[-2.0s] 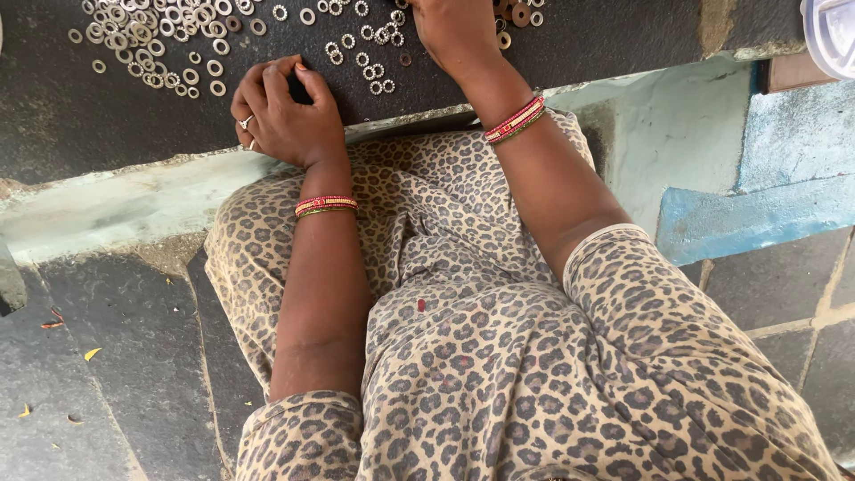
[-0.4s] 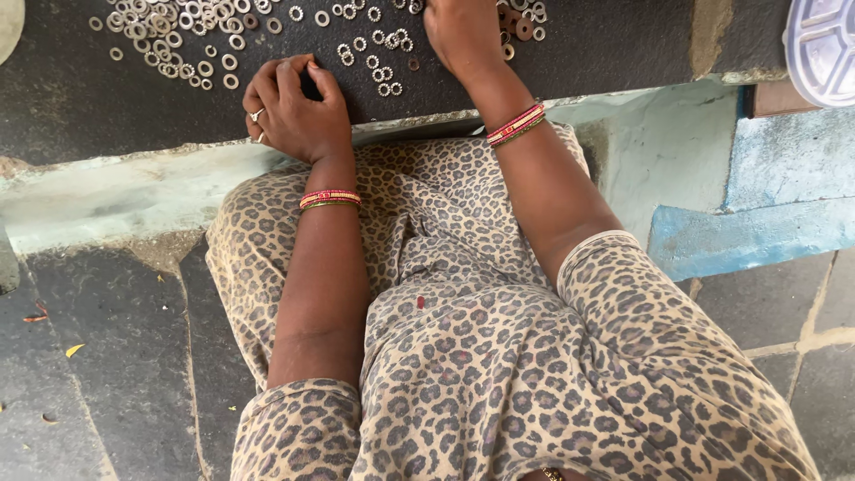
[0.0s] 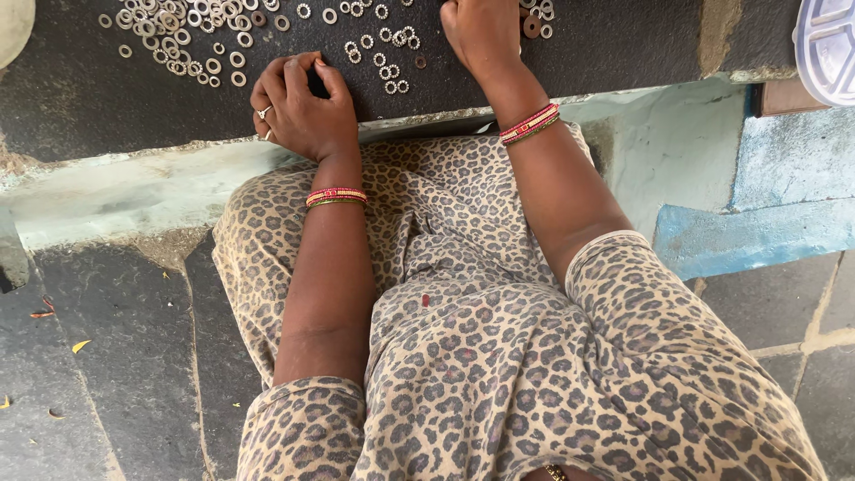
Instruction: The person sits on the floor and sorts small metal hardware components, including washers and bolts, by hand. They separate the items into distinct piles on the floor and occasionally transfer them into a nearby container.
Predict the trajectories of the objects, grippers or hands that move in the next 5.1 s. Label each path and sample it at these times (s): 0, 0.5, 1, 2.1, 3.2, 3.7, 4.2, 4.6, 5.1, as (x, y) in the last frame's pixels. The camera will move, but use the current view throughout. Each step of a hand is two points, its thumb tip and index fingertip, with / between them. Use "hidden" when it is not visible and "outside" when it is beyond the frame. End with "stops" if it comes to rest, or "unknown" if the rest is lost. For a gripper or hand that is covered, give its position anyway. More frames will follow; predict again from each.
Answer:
bunch of toothed lock washers: (386, 55) (386, 55) (386, 55) (386, 55) hidden (397, 5) hidden hidden hidden
right hand: (456, 2)/(465, 17) outside/(454, 9) outside (425, 72)/(428, 57) (389, 8)/(378, 1) (424, 27)/(401, 20) unknown

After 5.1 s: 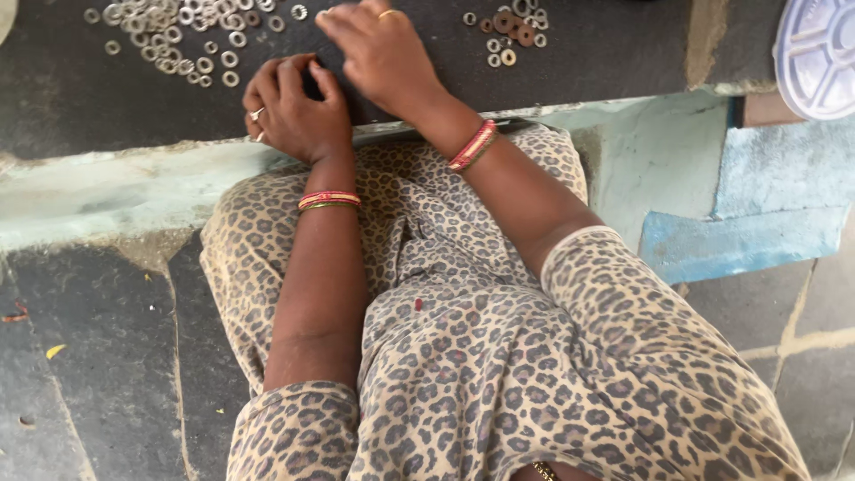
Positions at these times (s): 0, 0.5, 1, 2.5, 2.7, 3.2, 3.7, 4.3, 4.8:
bunch of flat silver washers: hidden hidden hidden hidden hidden hidden hidden outside (367, 26)
right hand: (351, 53)/(328, 17) (441, 22)/(422, 3) outside unknown

